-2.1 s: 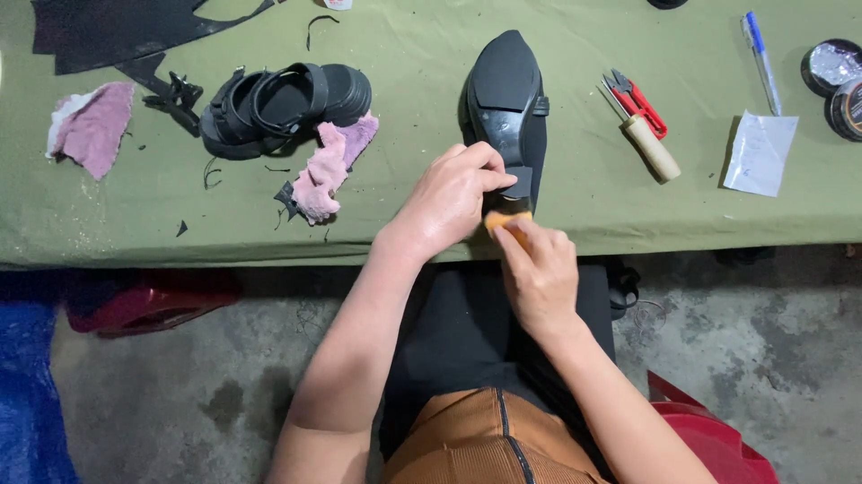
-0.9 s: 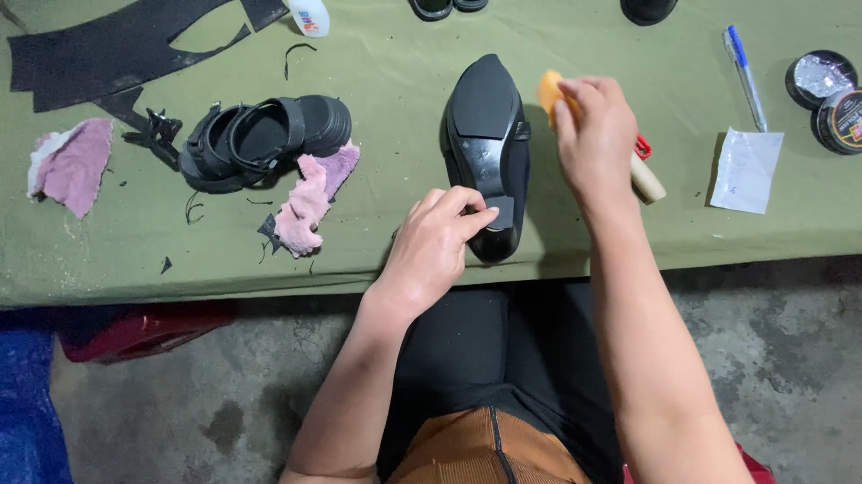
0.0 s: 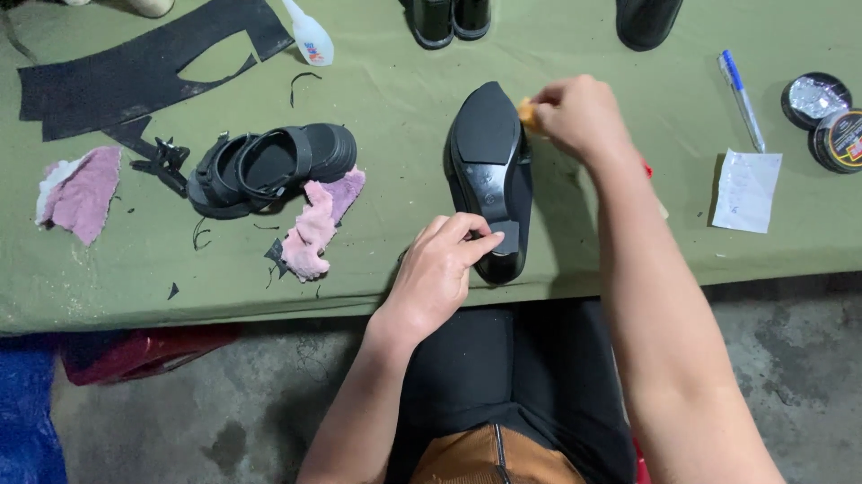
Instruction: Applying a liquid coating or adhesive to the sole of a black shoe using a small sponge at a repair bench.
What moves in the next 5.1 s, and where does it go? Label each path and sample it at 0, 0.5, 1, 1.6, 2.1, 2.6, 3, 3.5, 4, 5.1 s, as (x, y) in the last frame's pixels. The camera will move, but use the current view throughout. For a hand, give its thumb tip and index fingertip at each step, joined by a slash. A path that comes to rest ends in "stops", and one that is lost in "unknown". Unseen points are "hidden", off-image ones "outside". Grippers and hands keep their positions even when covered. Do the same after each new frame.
orange sponge: (529, 116) (537, 181) (556, 234) (397, 312) (399, 268) (418, 203) (442, 129) (470, 157) (534, 253) (496, 192)
black heeled shoe: (489, 183) (487, 186) (482, 192) (482, 192) (478, 191) (517, 184) (522, 181) (527, 179) (528, 181) (533, 184)
left hand: (452, 255)/(499, 235) (465, 254)/(496, 245) (460, 264)/(474, 231) (395, 323)/(388, 289) (406, 282)/(382, 252) (417, 216)/(408, 191) (434, 138)/(414, 100) (467, 169)/(461, 149) (520, 256)/(537, 240) (479, 200)/(502, 180)
right hand: (549, 114)/(530, 114) (550, 184)/(547, 176) (566, 252)/(571, 226) (475, 335)/(490, 311) (474, 265)/(514, 236) (560, 256)/(576, 228) (560, 250)/(582, 227) (559, 249)/(588, 225) stops

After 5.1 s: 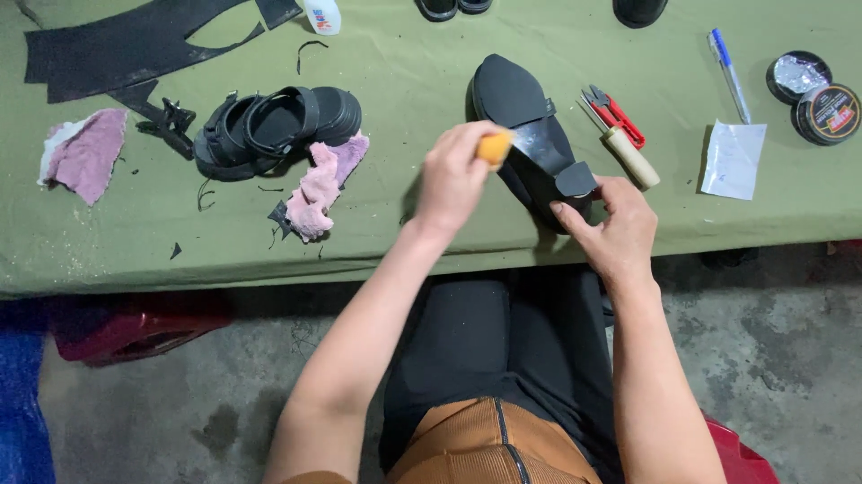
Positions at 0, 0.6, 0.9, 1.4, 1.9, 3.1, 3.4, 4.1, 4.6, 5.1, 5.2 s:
orange sponge: (494, 148) (527, 186) (497, 172) (477, 224) (525, 287) (599, 247) (596, 242) (565, 233) (588, 228) (558, 119) (555, 151)
black heeled shoe: (529, 140) (529, 140) (526, 141) (516, 139) stops
left hand: (478, 158)/(500, 134) (508, 199)/(528, 181) (480, 188)/(494, 159) (466, 236)/(469, 205) (507, 294)/(523, 271) (439, 302)/(440, 277) (498, 328)/(502, 309) (473, 347)/(468, 296) (556, 216)/(556, 178) (549, 204)/(554, 182) (548, 203)/(554, 181)
right hand: (558, 205)/(584, 185) (556, 203)/(583, 185) (557, 202)/(584, 191) (534, 210)/(558, 193) (537, 221)/(553, 195) (593, 263)/(613, 227) (594, 260)/(614, 225) (561, 253)/(583, 222) (584, 248)/(602, 223) (561, 132)/(562, 128) (559, 161)/(562, 162)

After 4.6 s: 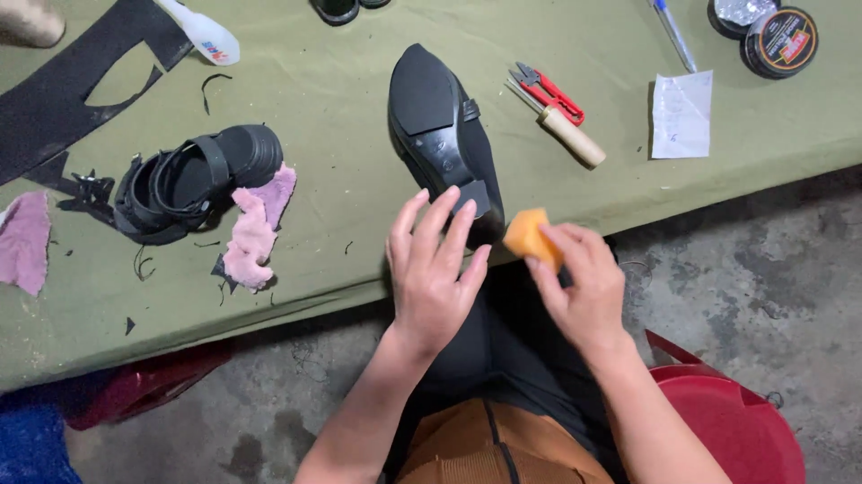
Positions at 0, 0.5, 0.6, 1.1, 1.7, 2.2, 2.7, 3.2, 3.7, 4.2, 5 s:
orange sponge: (531, 235) (482, 117) (487, 152) (508, 190) (502, 177) (473, 115) (463, 186) (495, 176) (396, 184) (413, 197) (609, 77)
black heeled shoe: (443, 144) (443, 146) (441, 145) (445, 141) (433, 156) (422, 159) (414, 164) (415, 175) (416, 165) (420, 171) (424, 174)
left hand: (486, 239)/(471, 206) (480, 223)/(479, 202) (480, 221)/(479, 200) (494, 214)/(483, 195) (442, 235)/(432, 217) (419, 245)/(420, 221) (410, 258)/(371, 216) (433, 268)/(399, 227) (460, 277)/(446, 244) (459, 278)/(447, 240) (460, 261)/(448, 241)
right hand: (531, 257)/(544, 228) (488, 132)/(488, 126) (493, 162)/(496, 163) (514, 209)/(511, 189) (513, 196)/(510, 177) (477, 130)/(476, 112) (473, 196)/(472, 173) (511, 185)/(508, 159) (418, 188)/(406, 193) (437, 202)/(424, 201) (626, 89)/(626, 66)

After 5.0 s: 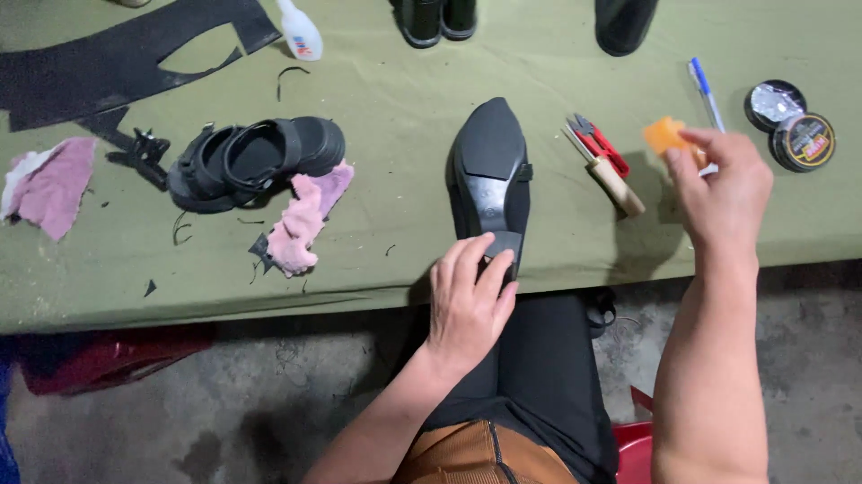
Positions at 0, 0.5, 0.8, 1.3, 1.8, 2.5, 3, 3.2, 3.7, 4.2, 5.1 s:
wooden-handled awl: (612, 180) (612, 180) (603, 168) (602, 174) (587, 182) (583, 198) (611, 199) (611, 200) (597, 208) stops
black rubber half-sole piece: (489, 140) (489, 140) (496, 137) (493, 127) (492, 122) (493, 85) (498, 112) (494, 122) (494, 132) stops
left hand: (509, 278)/(507, 256) (507, 235)/(501, 201) (487, 181)/(497, 137) (499, 145)/(500, 141) (476, 116)/(483, 131) (479, 75)/(461, 104) (484, 111)/(492, 126) (491, 145)/(492, 147) (488, 156)/(496, 165) (505, 188)/(505, 160) (481, 158)/(490, 162)
right hand: (678, 152)/(681, 133) (550, 179)/(553, 158) (590, 192)/(602, 166) (613, 195)/(622, 175) (587, 210)/(604, 179) (590, 223)/(595, 197) (617, 224)/(621, 197) (614, 224)/(619, 197) (603, 231)/(608, 206) (598, 236)/(606, 208) (597, 236)/(604, 208)

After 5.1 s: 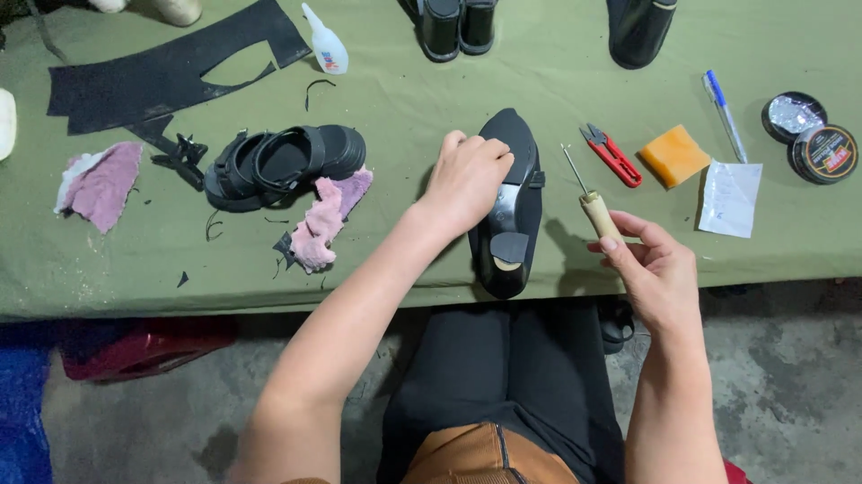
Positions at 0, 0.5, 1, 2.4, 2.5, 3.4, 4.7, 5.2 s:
black heeled shoe: (506, 203) (506, 203) (506, 203) (506, 203) (506, 203) (506, 203) (503, 195) (503, 175)
wooden-handled awl: (599, 215) (595, 219) (597, 213) (599, 222) (600, 214) (576, 187) stops
left hand: (494, 165)/(502, 169) (481, 172)/(511, 164) (482, 160)/(503, 140) (519, 170)/(513, 141) (520, 172)/(512, 146) (507, 192)/(508, 160) (522, 277)/(484, 233) (495, 255)/(467, 215)
right hand: (604, 240)/(612, 214) (599, 246)/(602, 217) (607, 233)/(604, 212) (608, 242)/(615, 223) (606, 237)/(618, 217) (613, 182)/(626, 168) (610, 177)/(619, 169) (604, 185)/(615, 177)

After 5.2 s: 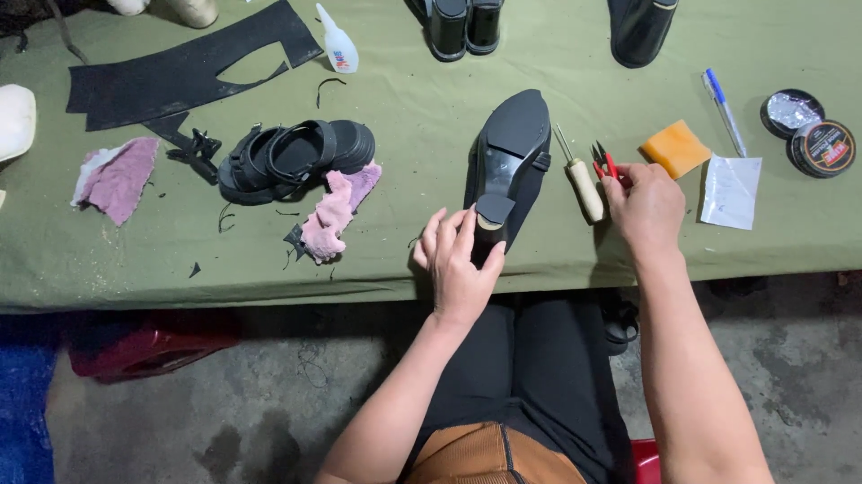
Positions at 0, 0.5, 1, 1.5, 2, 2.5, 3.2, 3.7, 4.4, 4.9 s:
orange sponge: (676, 148) (676, 148) (676, 148) (676, 148) (661, 146) (757, 116) (725, 123) (725, 123) (713, 118) (710, 102)
white paper slip: (730, 192) (730, 192) (730, 192) (730, 192) (730, 192) (730, 192) (728, 188) (749, 190) (786, 175) (786, 175)
left hand: (501, 248)/(474, 208) (522, 269)/(499, 232) (539, 258)/(491, 210) (525, 257)/(489, 217) (525, 253)/(490, 216) (526, 251)/(493, 212) (527, 251)/(494, 211) (527, 251)/(494, 211) (525, 249)/(490, 212) (524, 252)/(488, 214)
right hand: (607, 182)/(618, 174) (608, 176)/(626, 153) (606, 184)/(609, 156) (611, 172)/(614, 161) (655, 164)/(677, 130) (761, 128)/(776, 101) (740, 185)/(748, 188) (785, 193)/(798, 168) (697, 136)/(734, 95) (714, 118)/(717, 91)

